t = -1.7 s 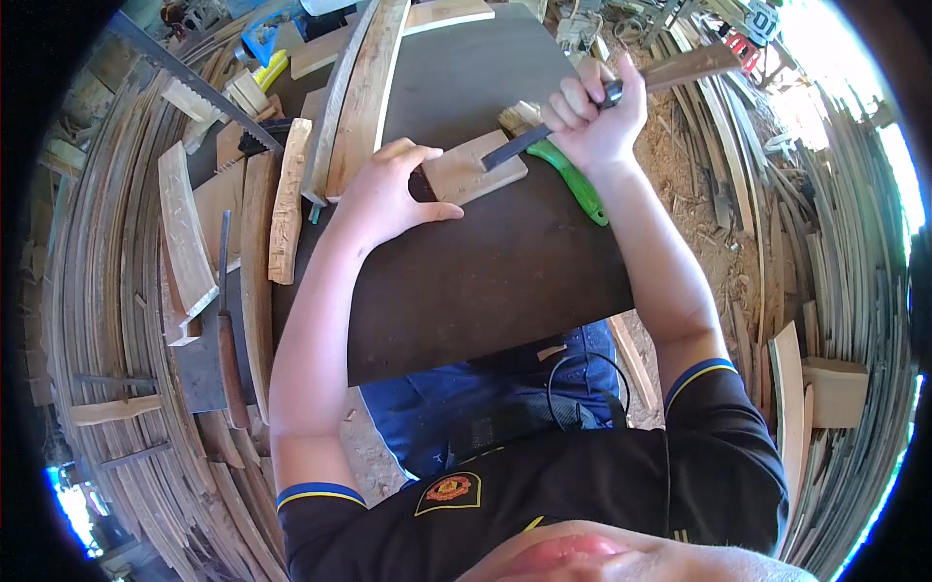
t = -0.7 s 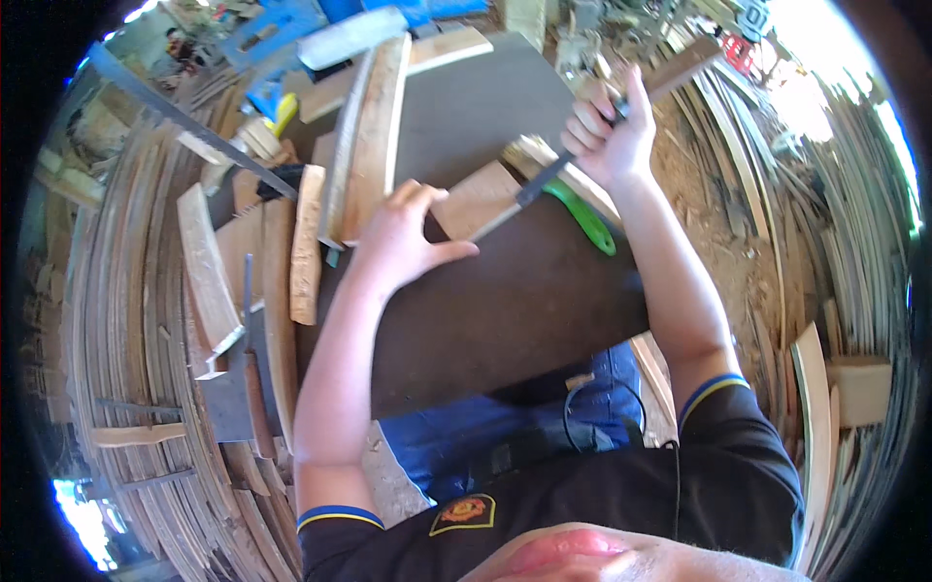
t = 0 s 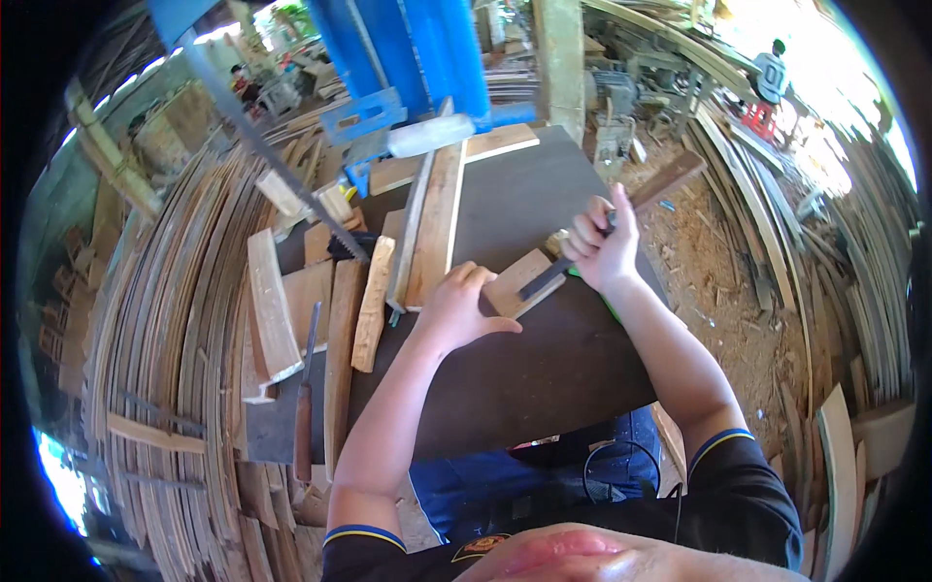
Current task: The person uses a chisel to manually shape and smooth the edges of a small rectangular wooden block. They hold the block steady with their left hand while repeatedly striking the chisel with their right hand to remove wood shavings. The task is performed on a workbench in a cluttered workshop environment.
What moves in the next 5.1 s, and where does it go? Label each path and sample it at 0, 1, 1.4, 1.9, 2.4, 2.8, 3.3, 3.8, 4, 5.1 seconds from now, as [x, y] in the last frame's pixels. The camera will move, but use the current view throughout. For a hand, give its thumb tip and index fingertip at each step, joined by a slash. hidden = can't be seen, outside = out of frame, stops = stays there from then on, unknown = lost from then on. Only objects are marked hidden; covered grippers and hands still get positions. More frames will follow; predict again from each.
wooden-handled chisel: [610, 221] [604, 219] [622, 209] [621, 211] [622, 211] [639, 204] [622, 215] [627, 214] [599, 232] [597, 231]
right hand: [624, 184]/[608, 227] [616, 175]/[605, 222] [640, 169]/[621, 214] [625, 177]/[613, 221] [629, 173]/[617, 216] [642, 171]/[630, 210] [626, 179]/[615, 222] [631, 180]/[621, 219] [597, 194]/[595, 235] [590, 199]/[592, 234]

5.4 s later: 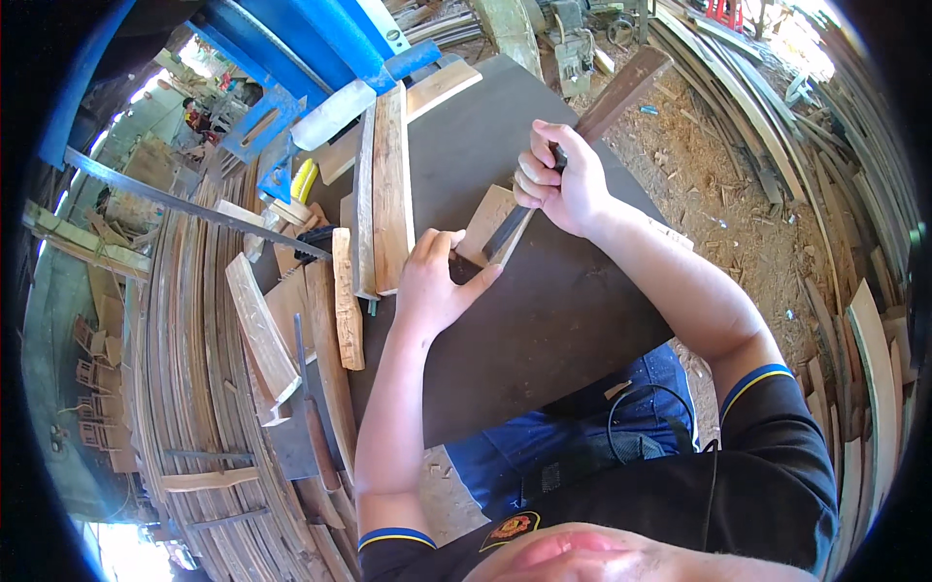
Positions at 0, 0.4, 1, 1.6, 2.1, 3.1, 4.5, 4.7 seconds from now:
wooden-handled chisel: [561, 156] [557, 159] [595, 125] [590, 137] [577, 154] [614, 118] [554, 181] [562, 167]
small rectangular wooden block: [491, 227] [493, 236] [505, 238] [511, 237] [513, 238] [511, 239] [499, 252] [498, 237]
left hand: [497, 270]/[462, 238] [497, 278]/[463, 248] [502, 279]/[467, 244] [500, 279]/[475, 236] [501, 276]/[477, 232] [495, 278]/[473, 231] [481, 282]/[465, 229] [495, 280]/[466, 234]
right hand: [541, 124]/[556, 162] [538, 127]/[555, 165] [575, 102]/[592, 132] [572, 109]/[586, 141] [557, 115]/[573, 154] [596, 83]/[605, 122] [532, 141]/[550, 184] [540, 128]/[558, 175]

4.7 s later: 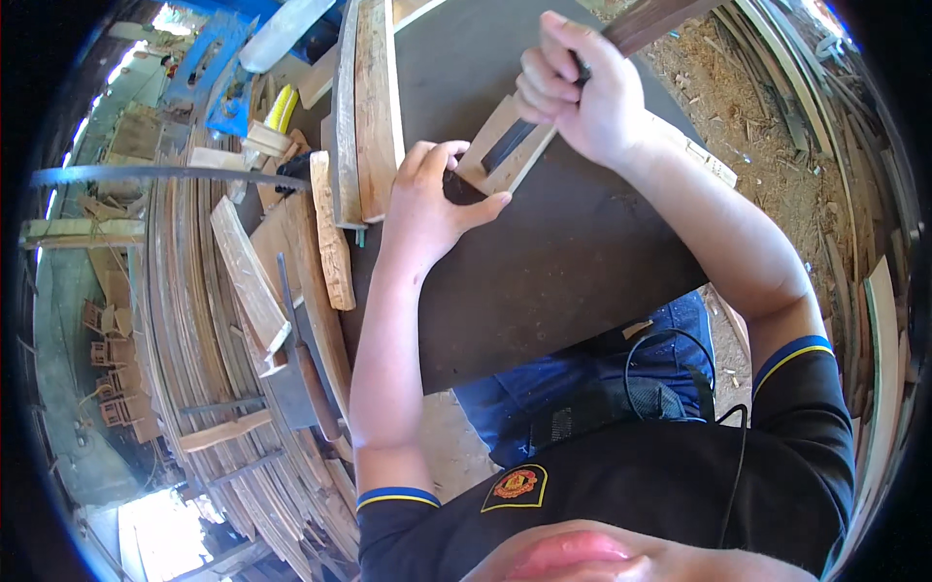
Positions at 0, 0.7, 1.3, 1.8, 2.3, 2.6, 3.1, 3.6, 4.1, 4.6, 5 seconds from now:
wooden-handled chisel: [581, 68] [565, 79] [597, 55] [596, 52] [611, 37] [618, 43] [604, 38] [571, 56] [544, 80] [571, 75] [578, 79]
small rectangular wooden block: [502, 150] [486, 143] [484, 146] [486, 147] [482, 146] [486, 145] [481, 142] [468, 146] [474, 134] stops
left hand: [500, 199]/[465, 148] [510, 189]/[444, 132] [514, 189]/[444, 134] [516, 188]/[448, 134] [513, 189]/[443, 134] [517, 187]/[446, 137] [516, 179]/[442, 145] [504, 172]/[439, 152] [509, 173]/[444, 149] [500, 167]/[453, 161] [495, 169]/[446, 156]
right hand: [552, 21]/[576, 77] [538, 32]/[560, 88] [581, 9]/[594, 61] [578, 6]/[597, 58] outside/[619, 43] outside/[618, 51] [546, 30]/[550, 40] [524, 84]/[534, 68] [505, 102]/[512, 88] [521, 85]/[533, 75] [522, 78]/[537, 72]

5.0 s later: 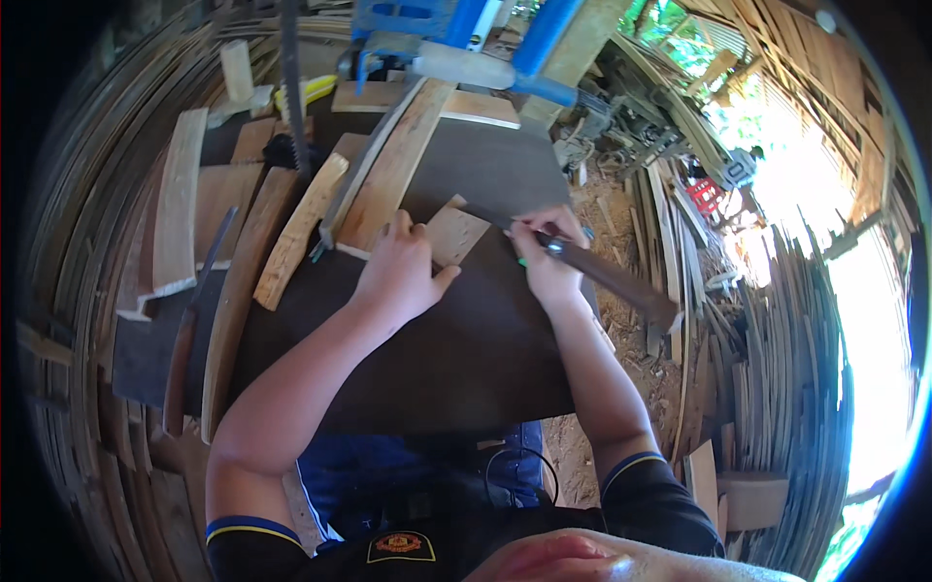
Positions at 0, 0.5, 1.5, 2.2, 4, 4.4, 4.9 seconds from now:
wooden-handled chisel: [553, 244] [638, 197] [602, 161] [612, 167] [622, 175] [570, 166] [540, 170]
small rectangular wooden block: [453, 234] [456, 244] [441, 226] [448, 225] [432, 222] stops
left hand: [447, 270]/[416, 237] [421, 247]/[431, 215] [435, 243]/[411, 216] [440, 241]/[419, 218] [432, 234]/[411, 220] stops
right hand: [518, 221]/[532, 225] [638, 161]/[619, 156] [628, 133]/[594, 159] [622, 144]/[601, 171] [619, 152]/[609, 182] [568, 144]/[566, 177] [538, 147]/[537, 181]

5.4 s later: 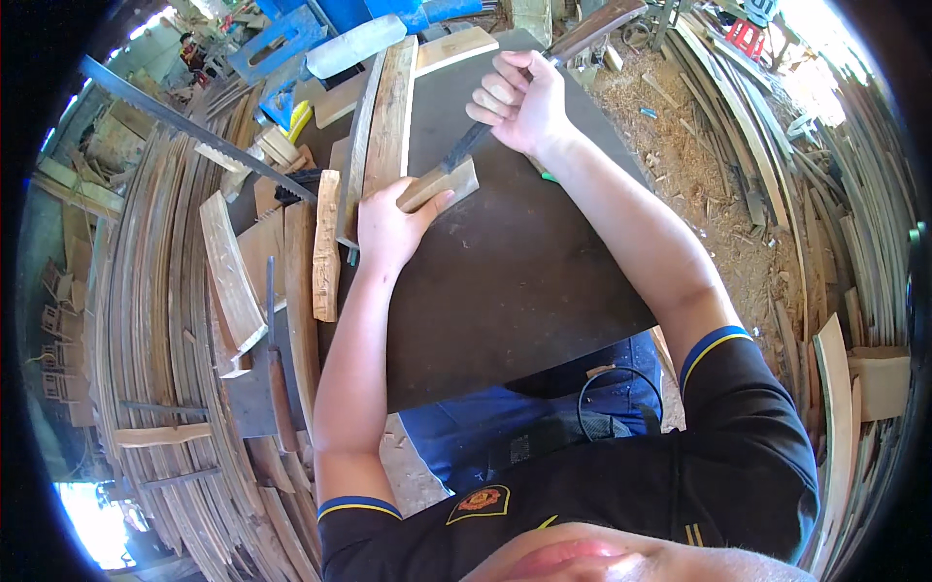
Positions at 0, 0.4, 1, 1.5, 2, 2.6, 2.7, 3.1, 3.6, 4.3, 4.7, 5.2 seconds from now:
wooden-handled chisel: [527, 74] [604, 39] [592, 38] [535, 69] [515, 72] [537, 70] [560, 62] [564, 63] [566, 61] [529, 58] [509, 55] [496, 69]
small rectangular wooden block: [440, 186] [446, 181] [440, 181] [427, 191] [419, 190] [430, 189] [436, 185] [438, 182] [441, 180] [424, 187] stops
left hand: [453, 196]/[428, 193] [453, 194]/[426, 186] [451, 193]/[424, 186] [434, 195]/[415, 189] [427, 193]/[408, 192] [435, 199]/[412, 189] [440, 195]/[420, 189] [447, 193]/[427, 186] [449, 192]/[425, 182] [430, 191]/[407, 186] stops
right hand: [511, 56]/[532, 88] [577, 12]/[593, 53] [572, 10]/[585, 54] [494, 57]/[511, 91] [471, 63]/[494, 101] [489, 55]/[508, 93] [510, 46]/[531, 87] [515, 42]/[542, 85] [516, 41]/[543, 81] [475, 50]/[506, 86] [445, 59]/[483, 91] [432, 70]/[475, 99]

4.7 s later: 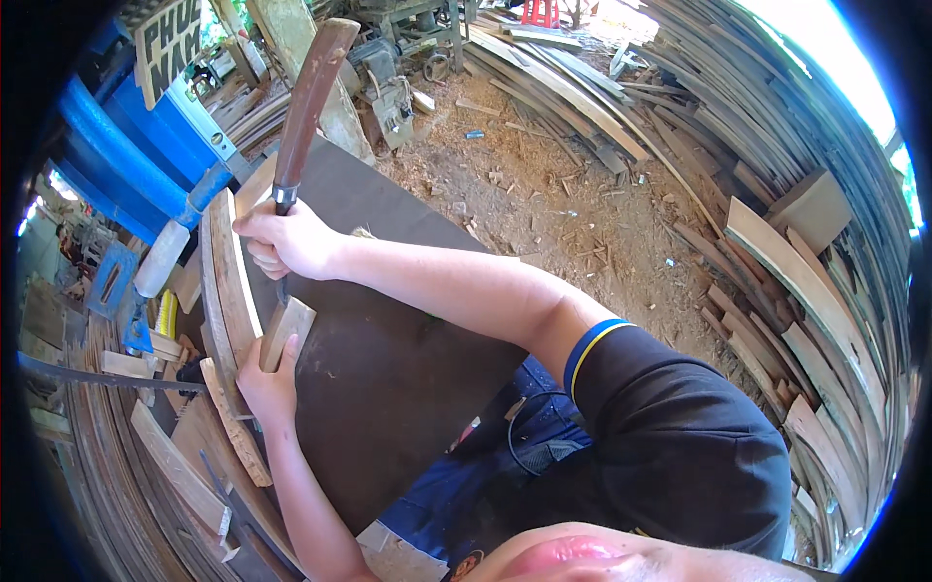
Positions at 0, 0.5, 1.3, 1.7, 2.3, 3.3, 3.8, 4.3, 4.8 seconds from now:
wooden-handled chisel: [284, 196] [278, 218] [261, 248] [297, 186] [287, 203] [287, 199] [282, 206] [268, 233] [281, 199]
left hand: [294, 339]/[274, 343] [295, 342]/[274, 343] [296, 343]/[275, 343] [294, 342]/[274, 342] [295, 341]/[275, 345] [296, 343]/[278, 344] [298, 343]/[278, 344] [298, 343]/[276, 342] [306, 353]/[281, 344]
right hand: [237, 230]/[278, 242] [230, 249]/[273, 256] [219, 279]/[254, 293] [251, 208]/[288, 226] [241, 213]/[271, 239] [238, 221]/[270, 236] [235, 229]/[270, 247] [220, 263]/[249, 282] [235, 224]/[276, 234]

